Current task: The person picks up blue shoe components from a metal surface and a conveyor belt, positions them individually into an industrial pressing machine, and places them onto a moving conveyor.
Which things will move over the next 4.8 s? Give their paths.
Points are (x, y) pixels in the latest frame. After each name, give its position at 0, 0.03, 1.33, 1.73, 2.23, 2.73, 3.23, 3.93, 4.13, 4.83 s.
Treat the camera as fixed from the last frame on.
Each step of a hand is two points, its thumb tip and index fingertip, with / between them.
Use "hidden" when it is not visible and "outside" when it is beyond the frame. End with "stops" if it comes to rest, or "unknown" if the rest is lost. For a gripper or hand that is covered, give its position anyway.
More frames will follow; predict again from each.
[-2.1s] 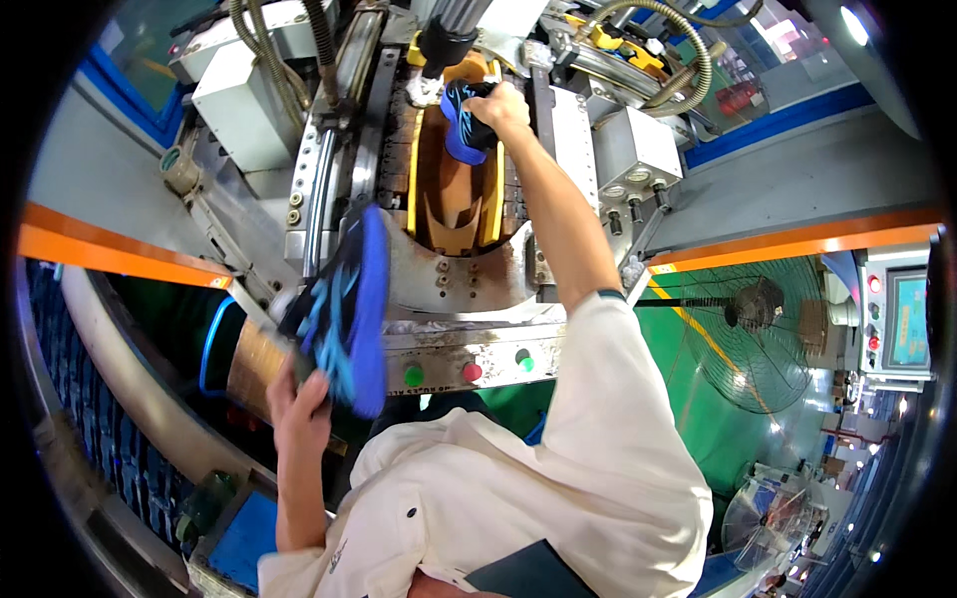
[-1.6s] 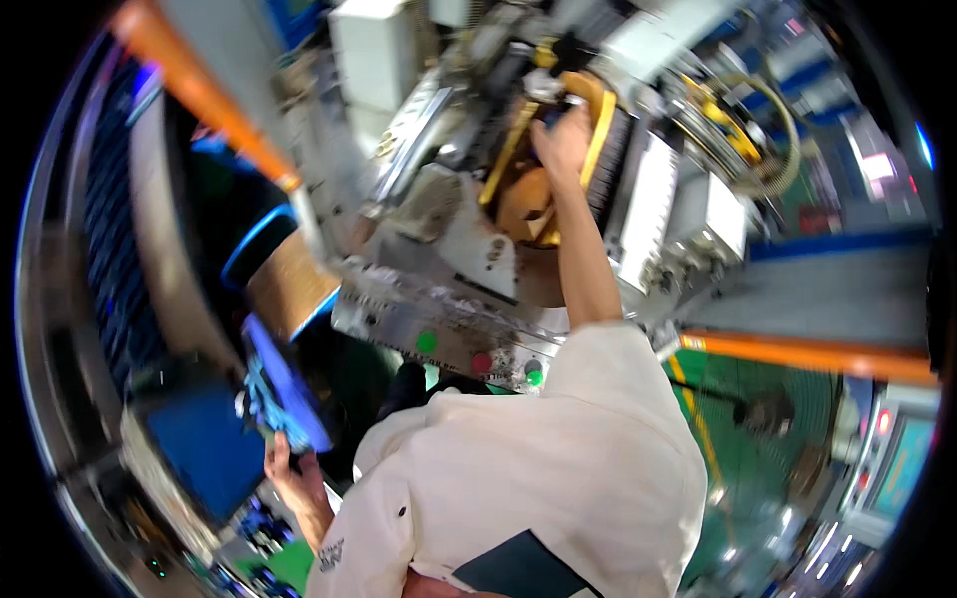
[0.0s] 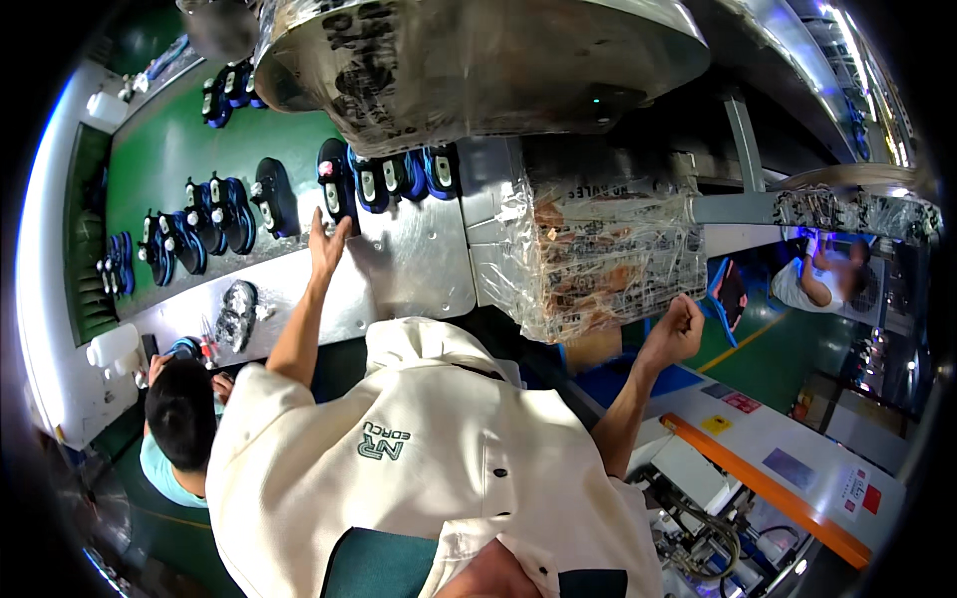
black and blue shoe: (335, 179) (327, 198) stops
black and blue shoe: hidden hidden hidden hidden hidden hidden outside (708, 291) (672, 275) (680, 251)
left hand: (349, 220)/(321, 207) (350, 226)/(325, 212) (582, 317)/(595, 281) (577, 368)/(596, 342) unknown
right hand: (680, 300)/(680, 297) (680, 299)/(679, 296) (658, 243)/(651, 239) (658, 250)/(651, 248) (660, 262)/(663, 256) (654, 271)/(658, 268) (646, 257)/(652, 259) (656, 310)/(722, 265) (631, 290)/(685, 258) (658, 246)/(689, 217)

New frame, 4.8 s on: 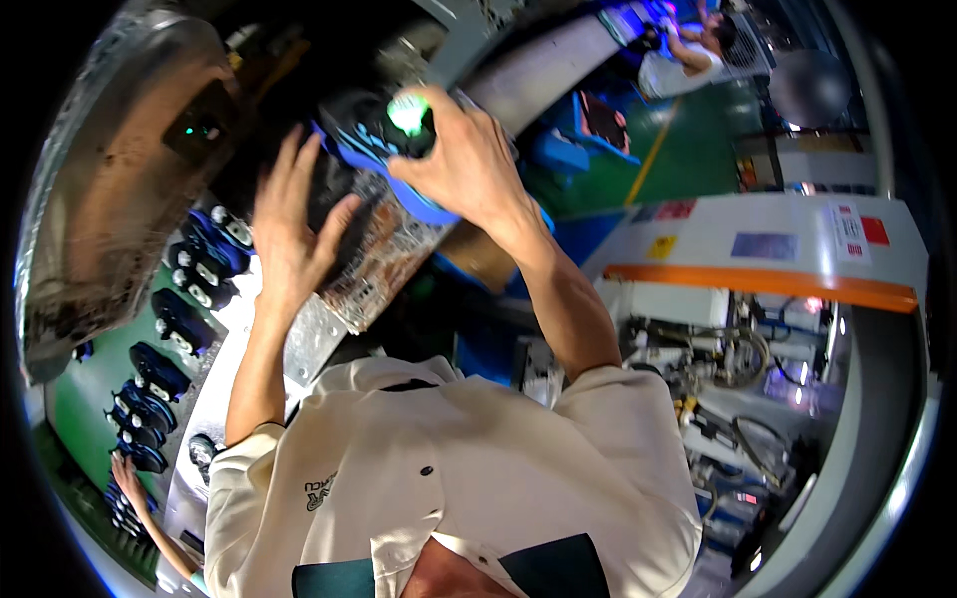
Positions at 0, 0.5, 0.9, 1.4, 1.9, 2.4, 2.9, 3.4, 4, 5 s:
black and blue shoe: (656, 421) (656, 421) (656, 421) (656, 417) (656, 428) (578, 353) (487, 427) (226, 369) (176, 297) (187, 325)
black and blue shoe: (386, 152) (512, 261) (651, 455) (629, 519) (660, 459) (644, 408) (660, 430) (660, 430) hidden hidden
left hand: (351, 198)/(317, 133) (403, 229)/(408, 199) (608, 433)/(610, 420) (650, 415)/(646, 398) (648, 418)/(643, 411) (561, 359)/(543, 329) (461, 429)/(455, 421) (224, 366)/(223, 367) (193, 299)/(181, 307) (568, 294)/(479, 223)
right hand: (399, 155)/(410, 98) (485, 298)/(545, 249) (621, 453)/(643, 450) (622, 526)/(623, 534) (662, 458)/(660, 466) (650, 400)/(657, 415) (549, 382)/(553, 374) (554, 334)/(560, 324) (542, 317)/(545, 308) (483, 157)/(398, 119)

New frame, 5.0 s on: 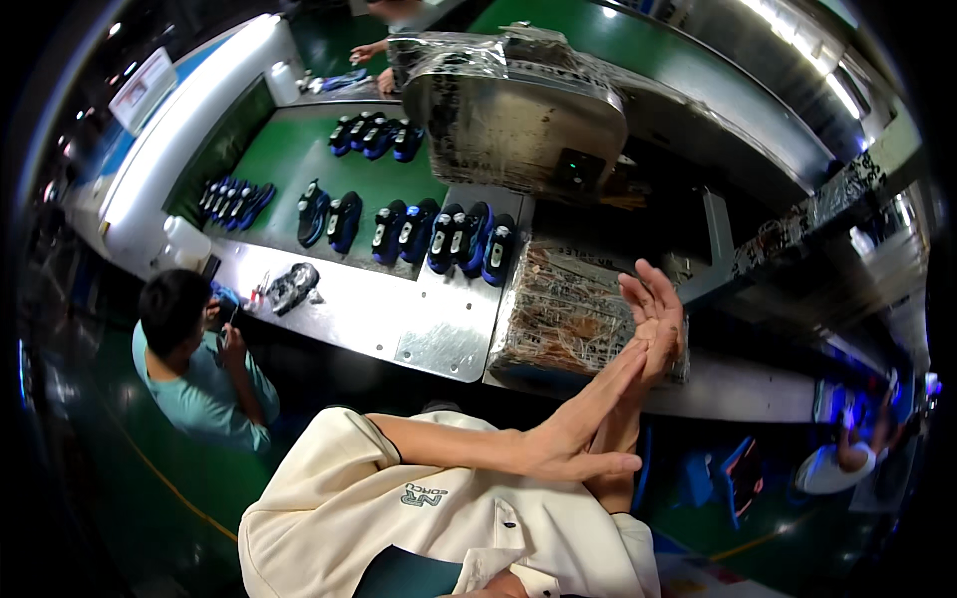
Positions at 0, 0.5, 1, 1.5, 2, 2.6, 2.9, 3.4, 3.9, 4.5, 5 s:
left hand: (629, 460)/(635, 351) (668, 472)/(690, 375) (698, 555)/(757, 462) (694, 558)/(761, 461) (704, 554)/(763, 476) (677, 532)/(723, 460) (642, 462)/(668, 411) (612, 445)/(637, 437) (720, 179)/(696, 112) (657, 38)/(643, 5) outside
right hand: (670, 322)/(650, 272) (705, 441)/(698, 313) (729, 544)/(793, 415) (752, 522)/(803, 396) (697, 485)/(764, 380) (800, 480)/(826, 380) (709, 558)/(756, 495) (619, 473)/(612, 453) (678, 340)/(697, 330) (645, 333)/(654, 331) (648, 331)/(666, 327)

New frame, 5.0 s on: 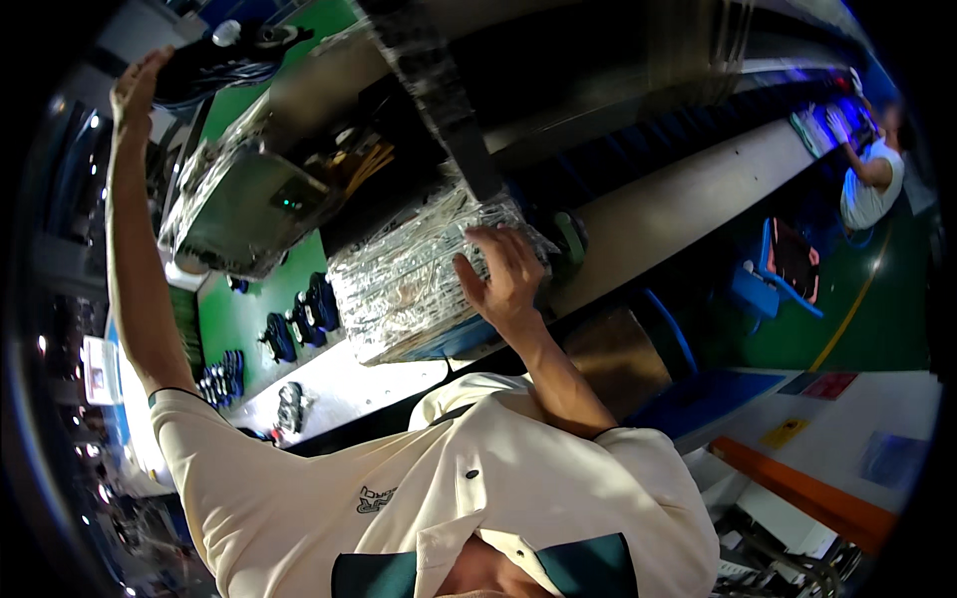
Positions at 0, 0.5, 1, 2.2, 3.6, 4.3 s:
black and blue shoe: hidden hidden hidden outside outside (487, 543)
black and blue shoe: (224, 63) (445, 259) (445, 228) (484, 381) outside outside
left hand: (174, 47)/(171, 46) (418, 177)/(412, 160) (429, 294)/(412, 232) (434, 347)/(504, 348) (614, 591)/(635, 555) (476, 511)/(478, 501)
right hand: (464, 250)/(477, 231) (436, 316)/(469, 245) (437, 268)/(468, 210) (433, 467)/(485, 492) outside (592, 559)/(601, 558)

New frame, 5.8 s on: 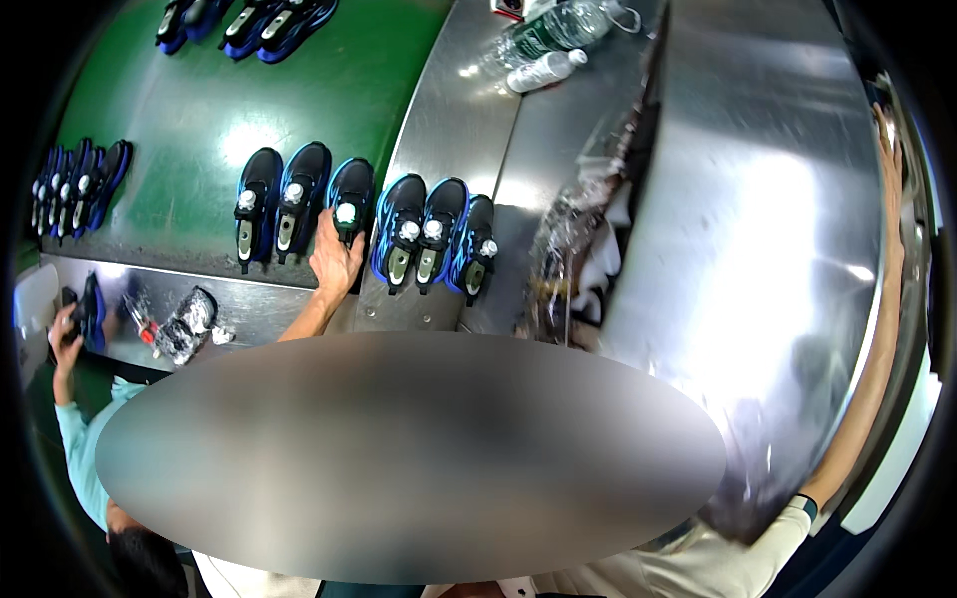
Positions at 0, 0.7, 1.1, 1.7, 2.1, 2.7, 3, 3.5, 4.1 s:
black and blue shoe: (463, 566) (463, 566) (463, 566) (463, 566) (472, 563) (467, 562) (519, 542) (510, 548) (508, 553)
black and blue shoe: hidden (821, 404) (663, 558) (479, 592) outside (462, 595) (468, 568) (473, 579) (473, 579)
left hand: (358, 237)/(333, 209) (393, 305)/(386, 269) (597, 539)/(612, 506) (483, 593)/(483, 583) (475, 581)/(482, 568) (483, 578)/(479, 573) (525, 543)/(528, 529) (514, 540)/(507, 529) (508, 538)/(501, 531)
right hand: (861, 153)/(850, 106) (855, 385)/(888, 372) (642, 562)/(690, 554) (466, 595)/outside outside outside (475, 570)/(470, 580) (473, 542)/(483, 549) outside

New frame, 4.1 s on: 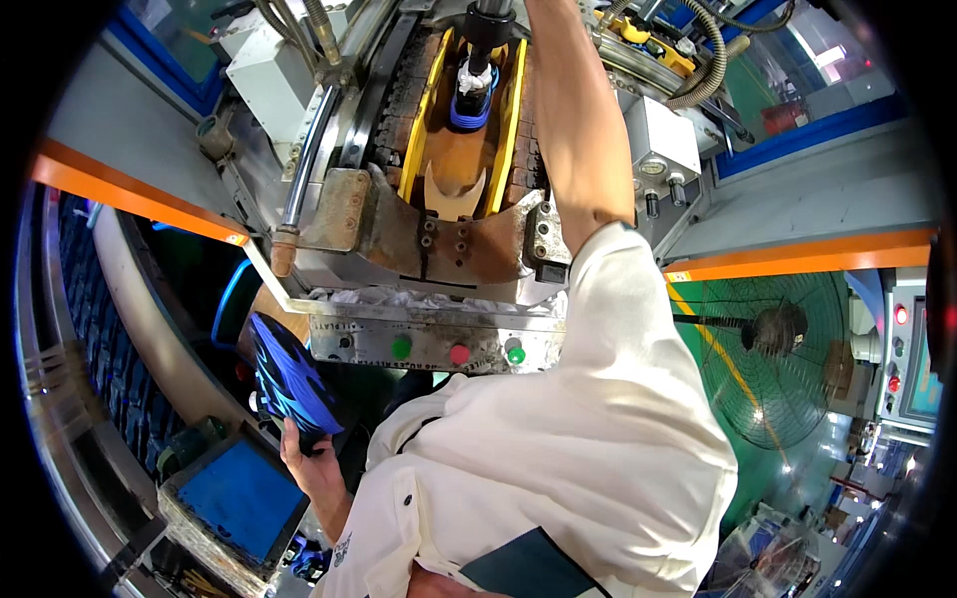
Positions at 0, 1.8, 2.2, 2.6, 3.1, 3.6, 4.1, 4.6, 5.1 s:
black and blue shoe: (293, 381) (336, 597) outside (344, 593) outside hidden hidden hidden hidden
black and blue shoe: (474, 96) (474, 96) (474, 96) (474, 96) (474, 96) (474, 96) (474, 96) (467, 126) (246, 353)
black and blue shoe: hidden hidden hidden hidden hidden (305, 437) (609, 240) (585, 119) (474, 112)
left hand: (286, 415)/(294, 414) (343, 555)/(355, 568) (356, 562)/(366, 572) (360, 558)/(369, 569) outside/(242, 584) (313, 467)/(296, 426) (469, 171)/(454, 157) (455, 128)/(452, 128) (241, 413)/(237, 395)

